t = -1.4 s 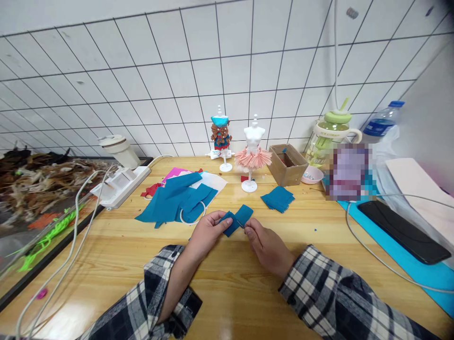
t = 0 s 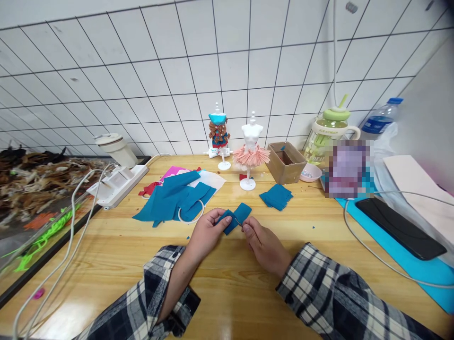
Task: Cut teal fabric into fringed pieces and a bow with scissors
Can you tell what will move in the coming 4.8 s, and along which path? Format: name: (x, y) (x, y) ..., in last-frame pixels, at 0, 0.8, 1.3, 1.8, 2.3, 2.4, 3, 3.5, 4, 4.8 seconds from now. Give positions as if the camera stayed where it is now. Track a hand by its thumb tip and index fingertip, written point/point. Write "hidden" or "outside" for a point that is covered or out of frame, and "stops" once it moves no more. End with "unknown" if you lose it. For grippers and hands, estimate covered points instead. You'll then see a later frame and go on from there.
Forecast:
left hand: (233, 218)/(232, 218) (234, 217)/(232, 218) (231, 216)/(230, 216) (232, 216)/(232, 218) (232, 216)/(231, 217) (232, 216)/(231, 217) (234, 217)/(232, 218) (233, 217)/(232, 218) (236, 220)/(234, 220) (237, 227)/(237, 227)

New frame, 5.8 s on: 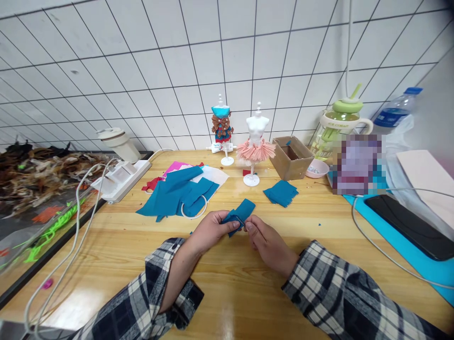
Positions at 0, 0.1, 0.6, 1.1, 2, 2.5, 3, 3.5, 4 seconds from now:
left hand: (242, 225)/(241, 227) (240, 221)/(241, 222) (240, 220)/(241, 221) (239, 220)/(241, 219) (242, 224)/(240, 227) (238, 218)/(238, 218) (239, 219)/(238, 217) (239, 220)/(241, 221) (239, 220)/(240, 221)

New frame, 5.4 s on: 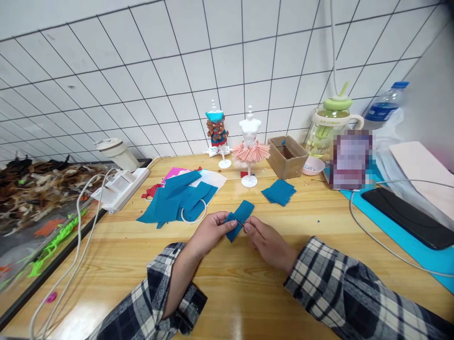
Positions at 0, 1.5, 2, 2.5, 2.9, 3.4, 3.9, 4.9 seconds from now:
notched teal fabric piece: (240, 219) (240, 223) (240, 224) (239, 220) (237, 220) (238, 221) (236, 224) (244, 205)
small black thread snips: (243, 225) (243, 224) (243, 224) (256, 208) (264, 205) (259, 205) (294, 146) (271, 206)
left hand: (239, 223)/(240, 224) (241, 224)/(239, 226) (241, 225)/(241, 227) (238, 221)/(235, 221) (237, 220)/(235, 221) (238, 222)/(236, 223) (237, 223)/(235, 224) (229, 212)/(234, 216)
right hand: (245, 224)/(248, 235) (245, 225)/(248, 235) (245, 224)/(248, 235) (258, 209)/(255, 215) (264, 208)/(262, 200) (262, 205)/(264, 208) (294, 149)/(292, 141) (254, 204)/(258, 208)

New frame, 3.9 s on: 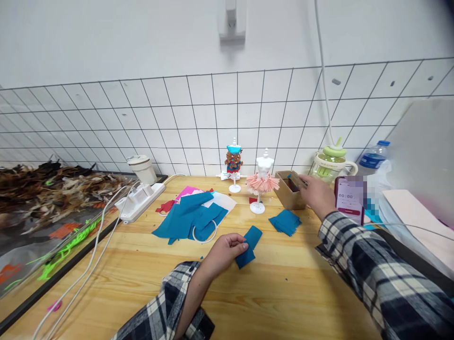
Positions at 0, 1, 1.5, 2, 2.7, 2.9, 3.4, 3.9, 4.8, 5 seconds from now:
notched teal fabric piece: (248, 246) (257, 229) (250, 236) (247, 233) (246, 231) (247, 231) (247, 231) (247, 232) (249, 235) (249, 235)
small black thread snips: (301, 180) (282, 232) (275, 235) (268, 238) (253, 260) (253, 260) (252, 256) (253, 249) stops
left hand: (251, 246)/(247, 247) (244, 234)/(247, 239) (252, 241)/(253, 244) (249, 239)/(249, 238) (245, 236)/(242, 237) (246, 236)/(243, 239) (246, 236)/(244, 238) (246, 236)/(245, 239) (250, 242)/(251, 241) (250, 242)/(251, 241)
right hand: (301, 183)/(299, 176) (267, 229)/(269, 233) unknown

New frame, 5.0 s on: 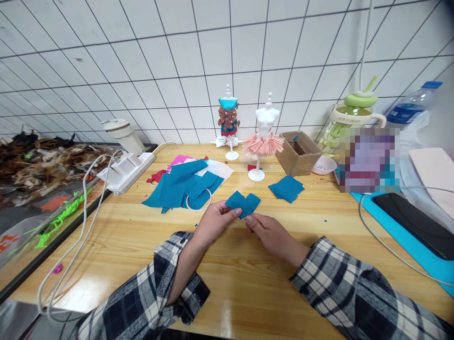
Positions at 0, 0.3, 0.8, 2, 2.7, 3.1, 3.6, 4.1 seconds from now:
left hand: (244, 211)/(245, 210) (245, 211)/(246, 209) (243, 209)/(243, 209) (241, 207)/(240, 207) (239, 204)/(236, 207) (244, 210)/(245, 211) stops

